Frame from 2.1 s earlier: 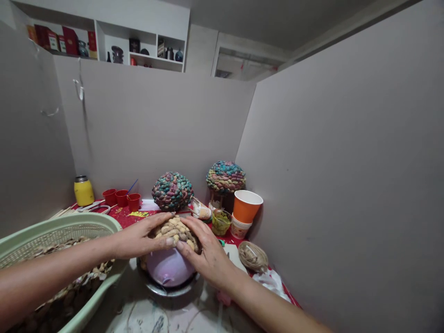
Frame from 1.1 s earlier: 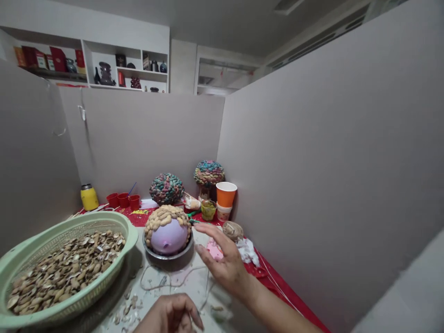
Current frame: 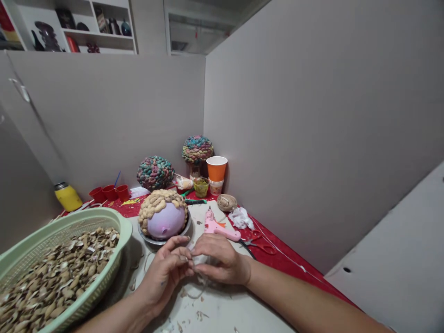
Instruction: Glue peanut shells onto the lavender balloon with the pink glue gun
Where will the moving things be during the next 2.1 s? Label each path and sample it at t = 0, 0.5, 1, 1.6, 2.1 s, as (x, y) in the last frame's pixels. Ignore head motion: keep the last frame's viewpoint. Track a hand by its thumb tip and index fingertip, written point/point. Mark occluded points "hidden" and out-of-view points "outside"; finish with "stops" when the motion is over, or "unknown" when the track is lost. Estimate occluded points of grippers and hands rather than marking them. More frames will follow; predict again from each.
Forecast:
left hand: (189, 257)/(188, 240) (192, 259)/(188, 244) (189, 254)/(185, 241) (199, 271)/(196, 262) (179, 271)/(189, 259)
right hand: (197, 270)/(191, 260) (193, 260)/(193, 263) (199, 274)/(198, 278) (204, 232)/(204, 233) (221, 204)/(222, 208)

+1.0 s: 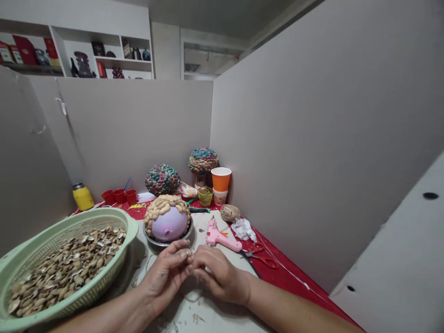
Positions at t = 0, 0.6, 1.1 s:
left hand: (189, 255)/(186, 243) (197, 271)/(195, 264) (178, 271)/(189, 260)
right hand: (197, 271)/(195, 276) (204, 235)/(204, 236) (222, 211)/(223, 215)

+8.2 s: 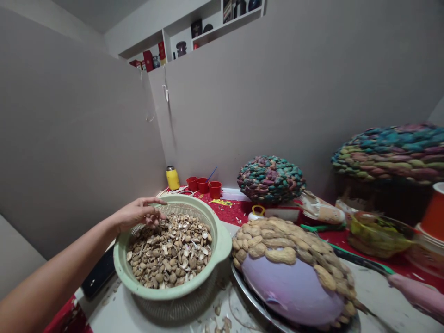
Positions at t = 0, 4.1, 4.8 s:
peanut shell piece: hidden (201, 228) outside
left hand: (161, 212)/(167, 206) (210, 233)/(205, 230) unknown

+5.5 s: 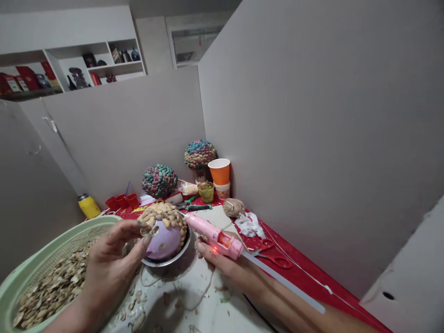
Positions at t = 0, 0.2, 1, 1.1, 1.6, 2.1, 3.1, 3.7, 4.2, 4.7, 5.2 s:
peanut shell piece: (148, 230) (150, 221) (163, 223) (164, 224) (164, 221) (166, 220) (168, 217) (165, 221) (165, 224) (158, 224) (162, 215)
left hand: (147, 237)/(144, 228) (147, 236)/(153, 228) (160, 232)/(163, 229) (160, 231)/(162, 228) (163, 227)/(164, 218) (164, 229)/(166, 215) (164, 227)/(166, 207) (162, 229)/(159, 207) (160, 234)/(165, 224) (159, 228)/(160, 218) (163, 217)/(163, 216)

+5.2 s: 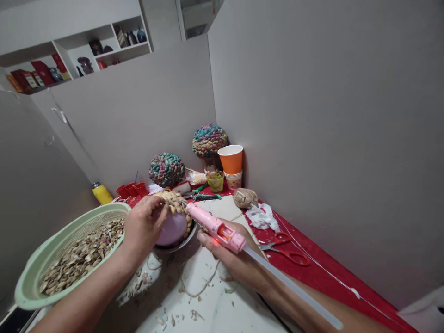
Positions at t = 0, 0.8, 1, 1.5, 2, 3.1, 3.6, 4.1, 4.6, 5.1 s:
peanut shell piece: (165, 203) (169, 211) (167, 216) (170, 210) (170, 211) (170, 209) stops
left hand: (166, 206)/(166, 204) (166, 219)/(169, 214) (164, 222)/(167, 213) (167, 216)/(166, 208) (169, 215)/(166, 205) (169, 214)/(165, 207) (168, 211)/(162, 206) (170, 208)/(165, 204) stops

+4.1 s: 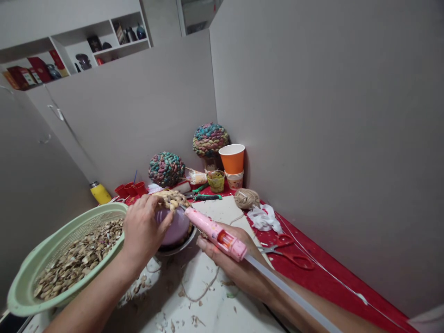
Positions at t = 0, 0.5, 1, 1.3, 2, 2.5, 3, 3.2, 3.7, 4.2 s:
pink hot glue gun: (216, 234) (216, 233) (216, 233) (227, 241) (212, 243) (209, 251) (223, 229) (216, 233) (205, 261) (194, 262)
peanut shell piece: (169, 206) (170, 207) (170, 208) (180, 242) (198, 270) (194, 273) (173, 281) (167, 269) (158, 257) (173, 273)
left hand: (169, 209)/(163, 205) (169, 210)/(166, 205) (169, 212)/(164, 205) (178, 243)/(176, 240) (195, 260)/(194, 259) (189, 268)/(184, 257) (170, 279)/(162, 268) (164, 267)/(155, 259) (154, 256)/(148, 246) (171, 281)/(162, 273)
right hand: (200, 241)/(214, 251) (200, 241)/(213, 250) (200, 240)/(214, 250) (202, 248)/(215, 257) (196, 253)/(209, 261) (196, 261)/(207, 268) (203, 233)/(215, 246) (198, 238)/(209, 247) (185, 270)/(196, 274) (172, 279)/(168, 263)

